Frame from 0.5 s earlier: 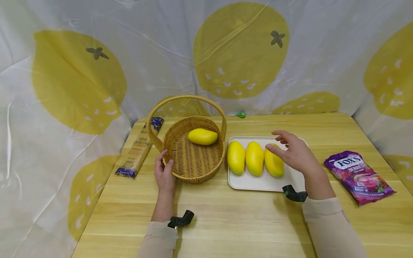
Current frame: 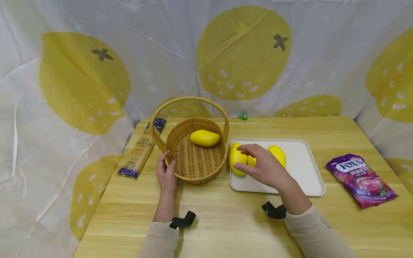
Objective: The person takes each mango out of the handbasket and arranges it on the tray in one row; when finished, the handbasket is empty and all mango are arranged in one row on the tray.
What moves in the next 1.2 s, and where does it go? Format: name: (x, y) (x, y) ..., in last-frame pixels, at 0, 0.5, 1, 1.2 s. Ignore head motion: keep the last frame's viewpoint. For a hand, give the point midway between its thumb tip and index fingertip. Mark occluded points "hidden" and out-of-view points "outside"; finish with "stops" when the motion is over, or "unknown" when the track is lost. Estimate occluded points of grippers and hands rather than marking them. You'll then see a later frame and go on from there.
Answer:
right hand: (232, 158) (195, 145) (182, 137) (185, 138)

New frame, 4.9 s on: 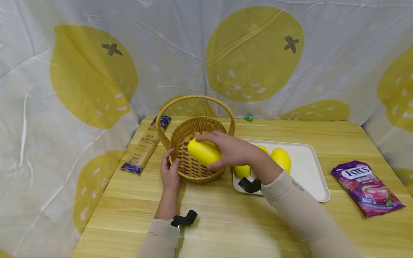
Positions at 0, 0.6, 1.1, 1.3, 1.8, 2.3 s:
yellow mango: (204, 152) (230, 172) (261, 170) (274, 161) (298, 159) (307, 165)
right hand: (198, 154) (219, 173) (250, 159) (266, 150) (294, 145) (305, 152)

